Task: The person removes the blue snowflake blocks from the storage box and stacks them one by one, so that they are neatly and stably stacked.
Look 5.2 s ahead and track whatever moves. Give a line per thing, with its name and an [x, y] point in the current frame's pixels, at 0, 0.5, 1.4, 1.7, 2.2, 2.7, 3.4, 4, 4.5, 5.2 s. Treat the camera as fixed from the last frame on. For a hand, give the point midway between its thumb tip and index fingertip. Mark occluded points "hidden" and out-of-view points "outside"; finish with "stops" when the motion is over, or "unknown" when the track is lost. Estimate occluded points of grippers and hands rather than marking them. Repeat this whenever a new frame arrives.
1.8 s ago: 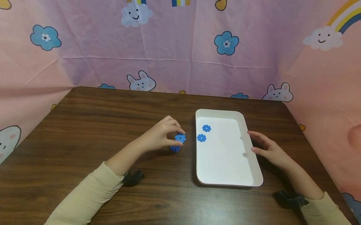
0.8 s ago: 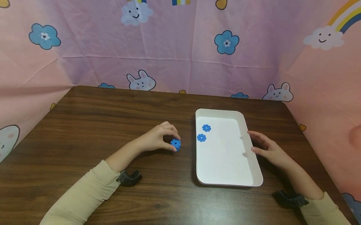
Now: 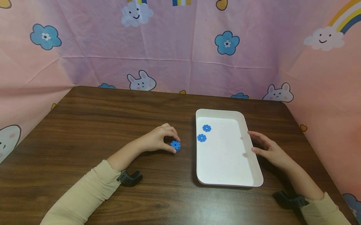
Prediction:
blue snowflake block: [206, 128] [206, 128] [206, 128] [206, 128] [206, 128] [206, 128] [206, 129] [206, 130] [206, 129] [205, 118]
left hand: [172, 148] [173, 144] [196, 124] [201, 125] [202, 126] [202, 130] [201, 131] [202, 131] [201, 130] [201, 119]

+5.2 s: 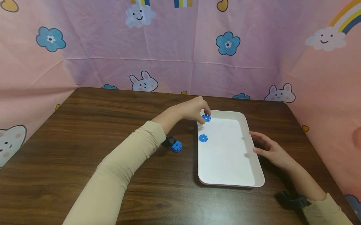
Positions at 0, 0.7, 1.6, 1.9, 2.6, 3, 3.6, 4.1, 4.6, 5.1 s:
blue snowflake block: [206, 118] [198, 120] [182, 134] [180, 138] [177, 144] stops
left hand: [202, 120] [193, 120] [178, 135] [176, 140] [172, 146] [172, 146] [171, 147] [172, 145] [184, 137] [198, 133]

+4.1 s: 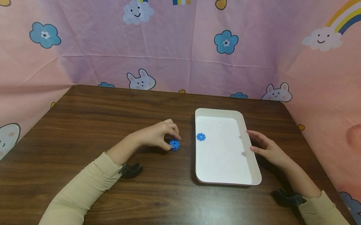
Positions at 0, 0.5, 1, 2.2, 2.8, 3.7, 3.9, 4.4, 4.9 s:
blue snowflake block: [201, 137] [201, 137] [201, 137] [202, 137] [202, 136] [202, 130] [199, 130] [190, 127] [181, 132]
left hand: [170, 144] [182, 135] [196, 131] [199, 137] [198, 135] [197, 128] [193, 126] [182, 125] [173, 130]

